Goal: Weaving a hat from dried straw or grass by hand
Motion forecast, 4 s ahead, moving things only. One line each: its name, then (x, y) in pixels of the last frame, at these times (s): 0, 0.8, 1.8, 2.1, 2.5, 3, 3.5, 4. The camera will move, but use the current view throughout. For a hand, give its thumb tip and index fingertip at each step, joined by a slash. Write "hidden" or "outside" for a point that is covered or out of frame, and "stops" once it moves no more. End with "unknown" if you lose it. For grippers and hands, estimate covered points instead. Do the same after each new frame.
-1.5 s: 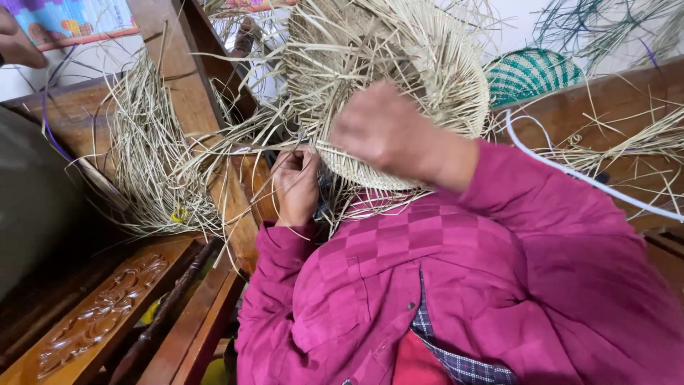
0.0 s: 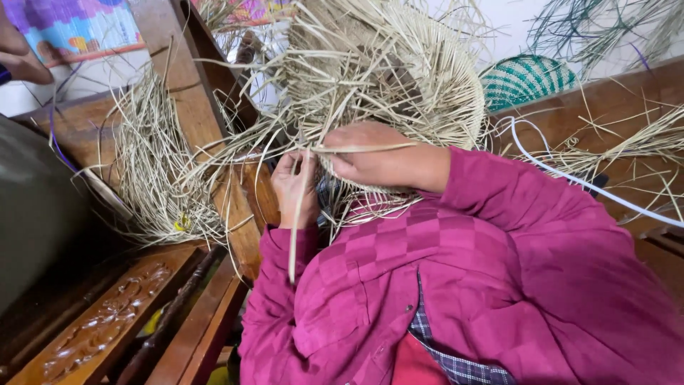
left hand: (314, 148)/(315, 155) (324, 160)/(319, 154) (317, 154)/(318, 160) (317, 153)/(317, 153) (315, 144)/(316, 155) (316, 144)/(316, 154) (318, 154)/(317, 155) (321, 150)/(315, 144)
right hand: (333, 153)/(330, 152) (309, 160)/(294, 158) (321, 151)/(323, 151) (319, 150)/(307, 145) (327, 163)/(320, 159) (337, 150)/(328, 143) (327, 198)/(290, 184) (317, 144)/(314, 138)

